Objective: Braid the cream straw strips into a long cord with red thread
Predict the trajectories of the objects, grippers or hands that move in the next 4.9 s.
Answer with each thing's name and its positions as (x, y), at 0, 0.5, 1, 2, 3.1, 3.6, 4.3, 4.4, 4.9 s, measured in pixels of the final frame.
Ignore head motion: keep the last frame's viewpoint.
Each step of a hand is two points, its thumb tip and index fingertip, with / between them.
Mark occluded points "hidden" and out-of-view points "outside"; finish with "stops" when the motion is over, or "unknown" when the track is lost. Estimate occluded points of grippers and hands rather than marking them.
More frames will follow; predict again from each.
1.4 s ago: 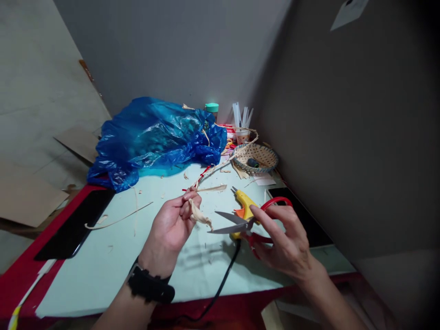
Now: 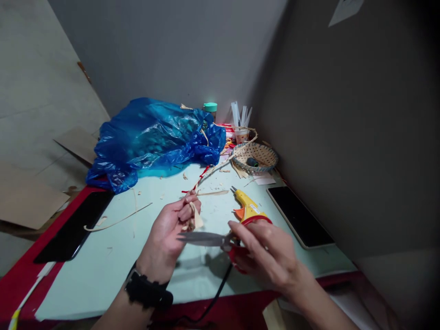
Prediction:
red-handled scissors: (230, 242) (238, 234) (226, 225) (231, 231) (276, 193) stops
left hand: (194, 202)/(188, 198) (194, 200)/(189, 188) (198, 202)/(192, 190) (195, 201)/(195, 191) (194, 187)/(190, 194) (186, 184)/(184, 190) (184, 177)/(183, 180) (182, 174)/(184, 173) (190, 177)/(192, 178)
right hand: (238, 245)/(233, 225) (246, 245)/(239, 220) (230, 237)/(225, 213) (240, 234)/(234, 220) (238, 184)/(232, 181) (209, 198)/(206, 192) (206, 203)/(208, 188) (202, 204)/(208, 188) outside/(129, 307)

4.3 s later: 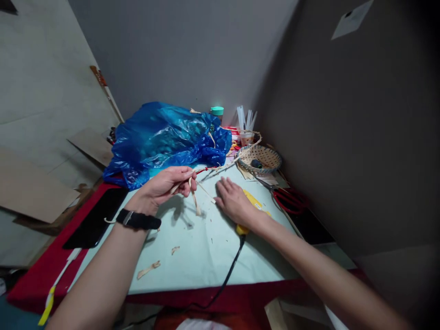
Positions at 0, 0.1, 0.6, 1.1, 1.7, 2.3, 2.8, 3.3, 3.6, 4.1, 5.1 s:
braided straw cord with red thread: (214, 171) (217, 172) (220, 170) (223, 169) (220, 170) (221, 169) (220, 169) (218, 171) (220, 170) (220, 172) (222, 179)
left hand: (195, 176)/(194, 178) (193, 173)/(195, 173) (200, 177)/(202, 177) (216, 190)/(219, 194) (217, 199)/(213, 203) (217, 197)/(213, 205) (210, 204)/(209, 214) (217, 224)/(223, 230) (212, 200)/(213, 206) (217, 204)/(216, 210) (219, 211)/(218, 220)
right hand: (213, 201)/(215, 187) (210, 202)/(214, 187) (161, 315)/(148, 288) (225, 191)/(218, 187) (215, 197)/(214, 208) (215, 199)/(215, 203) (215, 199)/(219, 205) (214, 200)/(216, 204) (215, 201)/(217, 204) (224, 206)/(220, 214) (231, 197)/(229, 203)

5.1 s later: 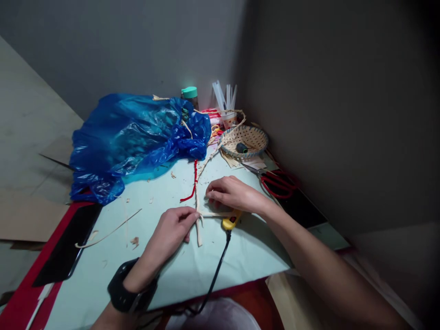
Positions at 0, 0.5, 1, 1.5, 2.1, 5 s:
braided straw cord with red thread: (199, 176) (201, 173) (198, 166) (199, 162) (201, 160) (204, 164)
left hand: (200, 213)/(201, 222) (192, 176)/(193, 177) (201, 174)/(197, 170) (202, 172)/(197, 165) (203, 170)/(202, 172) (205, 174)/(207, 178)
right hand: (210, 196)/(210, 202) (201, 167)/(208, 178) (198, 161)/(199, 166) (199, 156)/(200, 162) (200, 152)/(204, 159) unknown

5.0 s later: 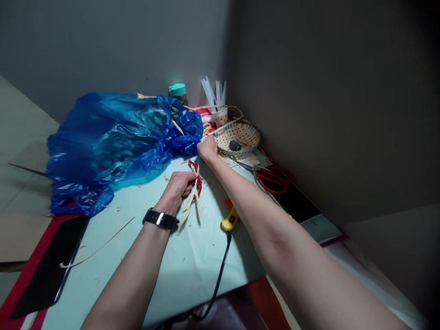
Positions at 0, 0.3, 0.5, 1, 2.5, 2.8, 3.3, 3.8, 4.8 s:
braided straw cord with red thread: (199, 165) (200, 161) (198, 157) (195, 160) (194, 168) (193, 167) (192, 167) (192, 169) (203, 173)
left hand: (201, 175)/(202, 179) (202, 175)/(202, 180) (204, 177)/(202, 178) (202, 174)/(200, 173) (182, 187)/(185, 184) (199, 187)/(200, 193) (201, 190)/(198, 188) (202, 185)/(198, 190) (198, 192)/(198, 195)

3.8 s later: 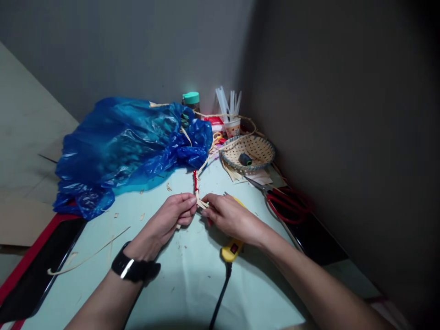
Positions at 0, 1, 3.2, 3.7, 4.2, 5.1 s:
braided straw cord with red thread: (198, 178) (207, 183) hidden (205, 183) stops
right hand: (205, 211)/(207, 216) (191, 142)/(191, 143) unknown

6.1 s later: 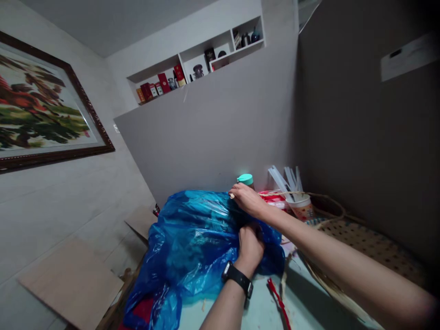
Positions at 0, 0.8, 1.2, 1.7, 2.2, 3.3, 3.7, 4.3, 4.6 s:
blue plastic bag of straw: (199, 243) (200, 240) (199, 238) (206, 234) (206, 228) (202, 236) (205, 233) (205, 229) (208, 226)
left hand: (258, 235)/(265, 231) (242, 233)/(246, 226) (208, 250)/(215, 232) (197, 212)/(199, 214) (207, 204)/(210, 200) (215, 220)/(219, 222) (188, 231)/(182, 230) (179, 249)/(171, 246) (188, 245)/(173, 245)
right hand: (235, 196)/(232, 200) (264, 196)/(254, 191) (270, 211)/(256, 197) (243, 257)/(237, 260) (231, 215)/(233, 208) (221, 231)/(217, 228) (226, 230)/(228, 223) (228, 232)/(230, 226) (229, 236)/(231, 229)

